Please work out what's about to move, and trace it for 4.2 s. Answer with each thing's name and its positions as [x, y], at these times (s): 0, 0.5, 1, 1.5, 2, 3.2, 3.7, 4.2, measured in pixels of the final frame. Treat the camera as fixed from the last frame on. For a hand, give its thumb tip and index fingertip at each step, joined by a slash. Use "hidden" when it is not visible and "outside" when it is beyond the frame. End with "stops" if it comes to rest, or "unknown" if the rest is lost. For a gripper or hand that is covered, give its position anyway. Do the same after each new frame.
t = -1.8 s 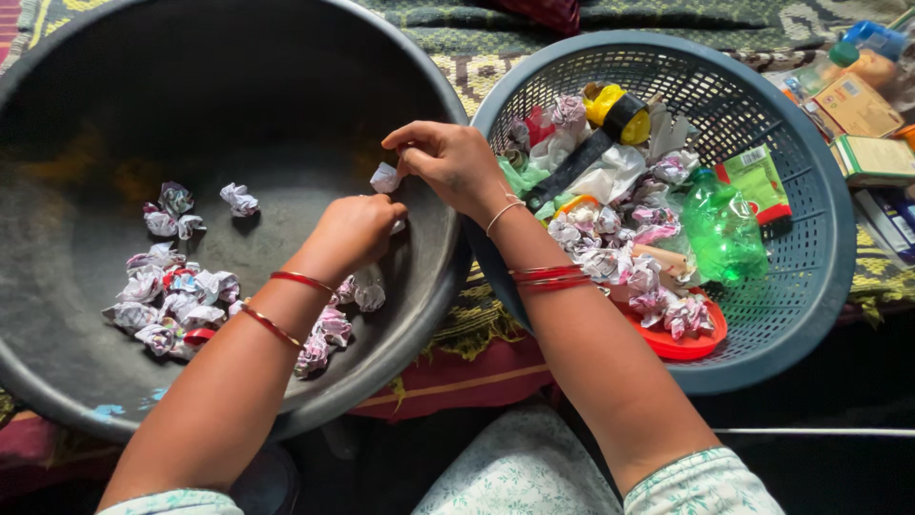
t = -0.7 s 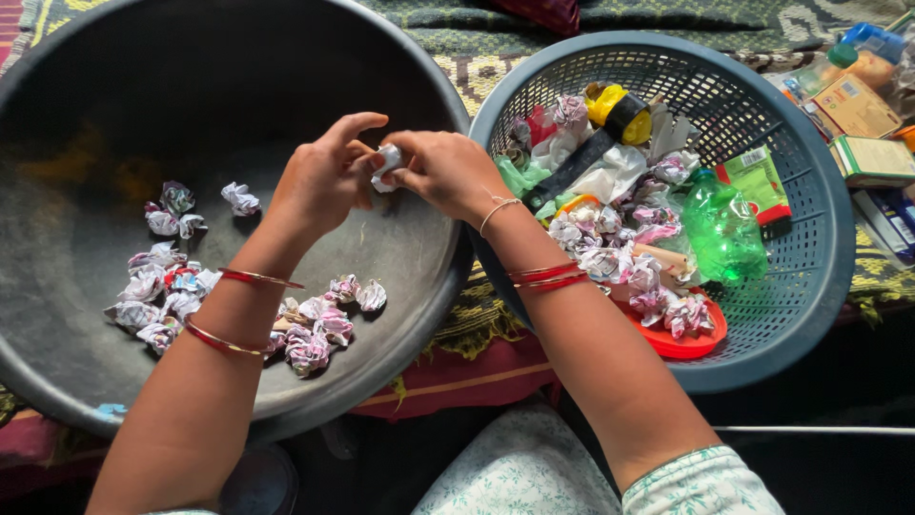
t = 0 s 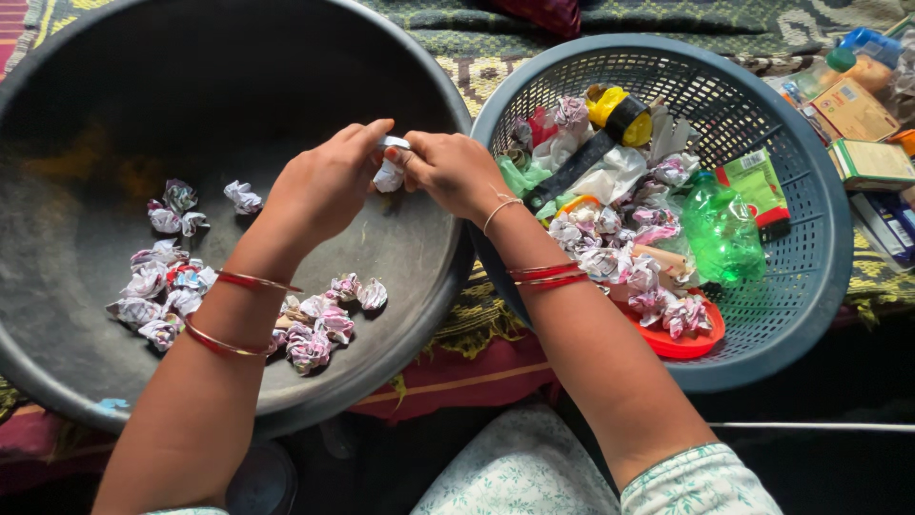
small crumpled white paper ball: [395, 145] [386, 147] [379, 149] [372, 148] [372, 175] [385, 168] [385, 173] [380, 165]
left hand: [378, 164]/[386, 121] [383, 160]/[360, 161] [377, 156]/[358, 167] [372, 160]/[363, 148] [384, 199]/[356, 182] [387, 194]/[368, 182] [380, 189]/[365, 185] [387, 193]/[362, 183]
right hand: [389, 148]/[409, 173] [396, 152]/[403, 172] [389, 155]/[407, 173] [383, 149]/[388, 166] [366, 189]/[385, 201] [380, 180]/[406, 195] [376, 182]/[402, 186] [379, 172]/[384, 169]

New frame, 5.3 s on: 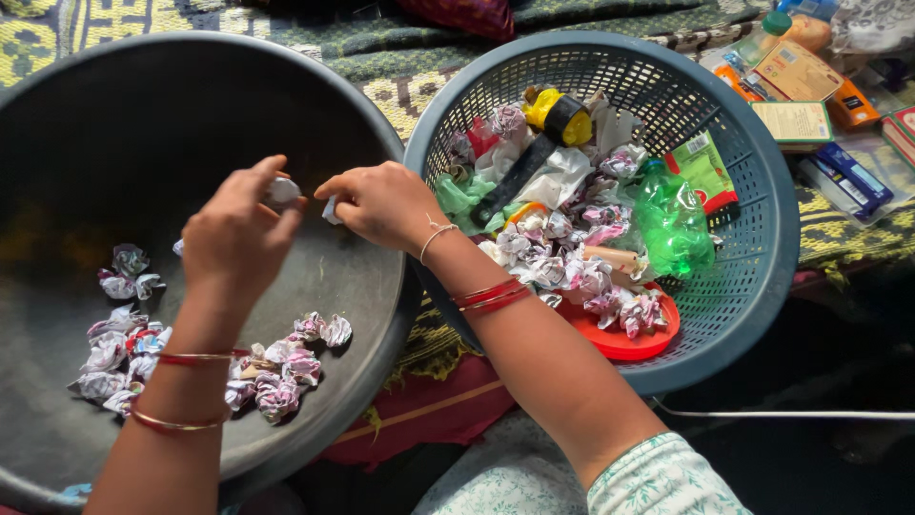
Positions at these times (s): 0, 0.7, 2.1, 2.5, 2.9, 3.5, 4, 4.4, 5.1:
crumpled white paper ball: [332, 210] [336, 210] [329, 230] [329, 197] [323, 185] [323, 197] stops
left hand: [298, 203]/[279, 157] [431, 302]/[469, 237] [330, 240]/[336, 220] [330, 213]/[337, 184] [322, 178]/[330, 184] [319, 190]/[323, 202] [303, 180]/[318, 211] [309, 184]/[328, 202] [304, 183]/[327, 200]
right hand: [340, 203]/[320, 193] [340, 206]/[328, 199] [335, 186]/[319, 177] [347, 195]/[324, 176] [338, 204]/[310, 153] [318, 220]/[337, 188] [318, 203]/[335, 184] [317, 218]/[332, 190] [307, 219]/[326, 192]

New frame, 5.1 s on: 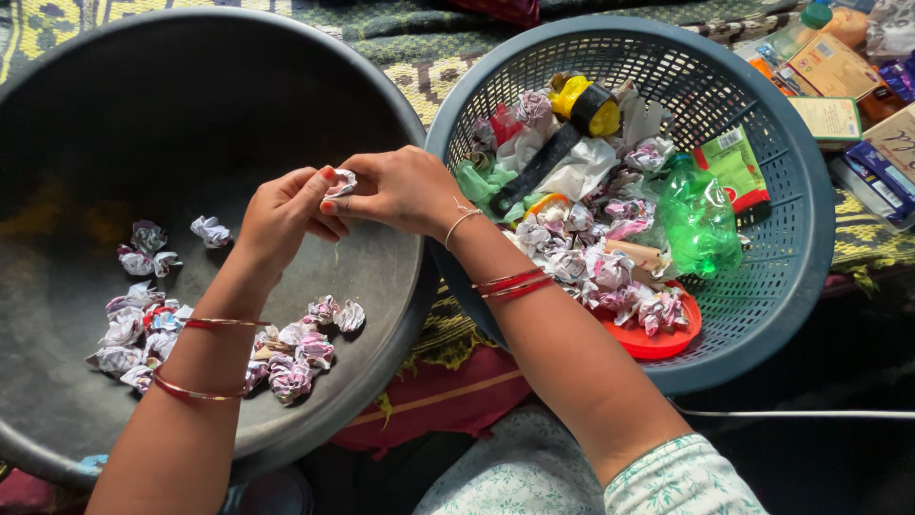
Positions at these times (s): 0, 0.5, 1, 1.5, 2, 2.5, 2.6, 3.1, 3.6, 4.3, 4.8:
crumpled white paper ball: [340, 183] [343, 177] [344, 179] [350, 172] [349, 166] [352, 177] [350, 173] [336, 170] [333, 161] [339, 176] [337, 180]
left hand: [322, 171]/[344, 189] [326, 175]/[349, 192] [328, 171]/[349, 192] [352, 203]/[345, 138] [334, 188]/[344, 158] [337, 184]/[339, 172] [339, 183]/[336, 171] [327, 177]/[340, 151] [324, 185]/[326, 157] [331, 176]/[320, 192] [337, 179]/[343, 194]
right hand: [326, 208]/[345, 181] [329, 195]/[339, 174] [340, 173]/[346, 171] [339, 169]/[344, 158] [344, 179]/[334, 120] [340, 193]/[332, 152] [340, 186]/[333, 158] [341, 180]/[356, 180] [332, 166]/[346, 188] [354, 188]/[334, 158] [351, 172]/[352, 174]

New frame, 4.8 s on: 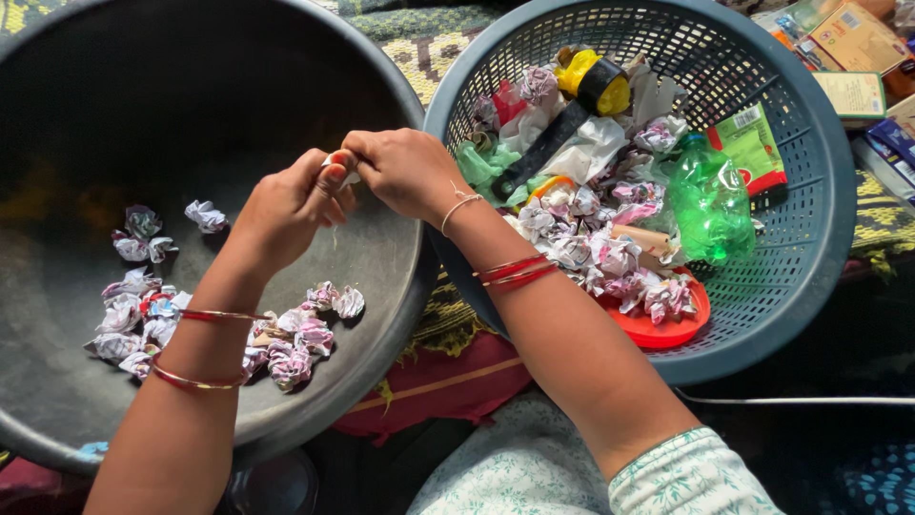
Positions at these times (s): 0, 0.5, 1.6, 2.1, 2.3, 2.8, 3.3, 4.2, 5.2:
crumpled white paper ball: [337, 167] [301, 135] hidden hidden hidden hidden hidden hidden hidden
crumpled striped white paper ball: [349, 302] [349, 302] [349, 302] [349, 302] [349, 302] [371, 293] [359, 283] stops
crumpled pink and white paper ball: [289, 365] [289, 365] [289, 365] [309, 365] [315, 360] [320, 364] [320, 356] stops
left hand: [338, 166]/[344, 182] [298, 143]/[302, 138] [202, 197]/[186, 163] [248, 232]/[228, 201] [230, 227]/[199, 208] [278, 211]/[288, 248] [338, 260]/[345, 251] [351, 250]/[339, 243] [340, 184]/[326, 157]
right hand: [352, 159]/[353, 161] [356, 152]/[352, 169] [346, 185]/[355, 181] [349, 185]/[355, 181] [350, 183]/[355, 179] [343, 177]/[349, 174] [345, 168]/[350, 162] [342, 165]/[347, 158] [346, 165]/[340, 139]

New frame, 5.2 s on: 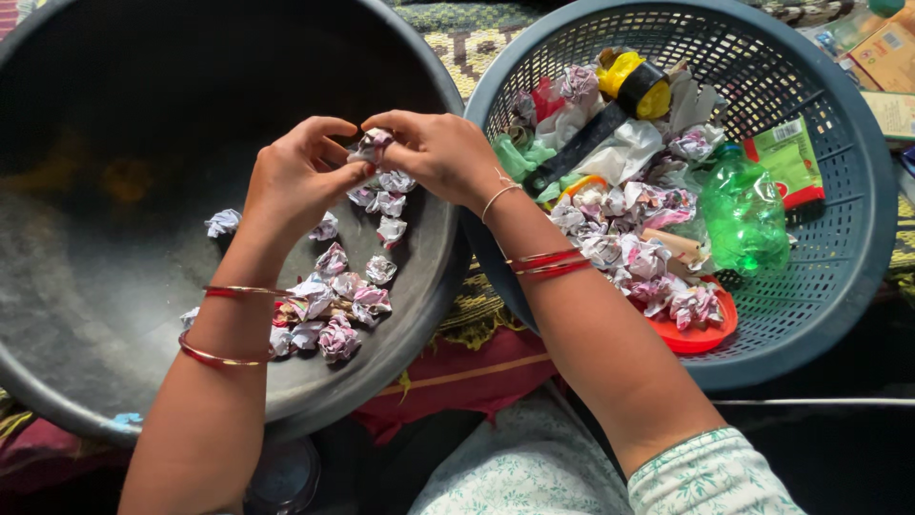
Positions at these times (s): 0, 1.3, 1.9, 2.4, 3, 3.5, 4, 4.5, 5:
left hand: [369, 167]/[356, 140] [367, 148]/[359, 145] [379, 153]/[374, 126] [374, 141]/[370, 138] [373, 133]/[376, 149] [375, 156]/[366, 110] [357, 144]/[362, 134] [353, 133]/[352, 129] [364, 146]/[353, 152]
right hand: [376, 149]/[371, 123] [386, 170]/[364, 122] [387, 143]/[387, 130] [381, 147]/[371, 115] [380, 149]/[374, 133] [391, 139]/[383, 133] [368, 140]/[383, 128] [368, 131]/[399, 148] [369, 128]/[403, 121]

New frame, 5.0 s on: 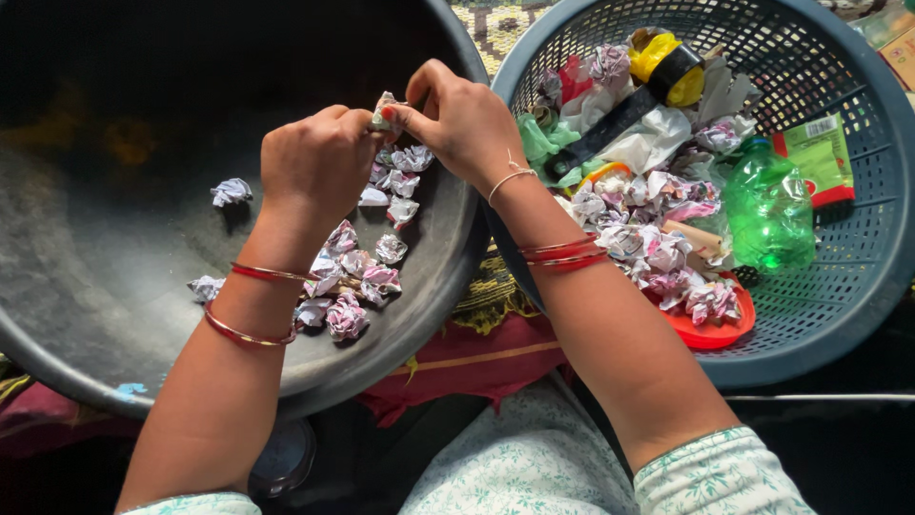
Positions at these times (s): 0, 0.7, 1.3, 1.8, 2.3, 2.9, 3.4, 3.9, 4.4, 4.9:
crumpled pink printed paper ball: [386, 114] [403, 122] [395, 115] [397, 117] [358, 89] [738, 193] stops
crumpled white printed paper ball: hidden hidden hidden hidden hidden hidden [339, 185] [381, 138] [405, 127] [412, 115]
left hand: [379, 128]/[368, 134] [376, 143]/[383, 139] [395, 147]/[398, 85] [387, 117]/[378, 108] [366, 100]/[359, 70] [389, 109]/[399, 72] [317, 188]/[341, 165] [371, 150]/[357, 141] [381, 146]/[396, 110] [388, 142]/[395, 109]
right hand: [386, 110]/[420, 105] [401, 136]/[396, 109] [395, 124]/[396, 97] [421, 124]/[393, 50] [407, 138]/[391, 115] [406, 143]/[398, 121] [400, 135]/[390, 113] [389, 138]/[388, 114] [399, 131]/[392, 98] [415, 108]/[406, 100]

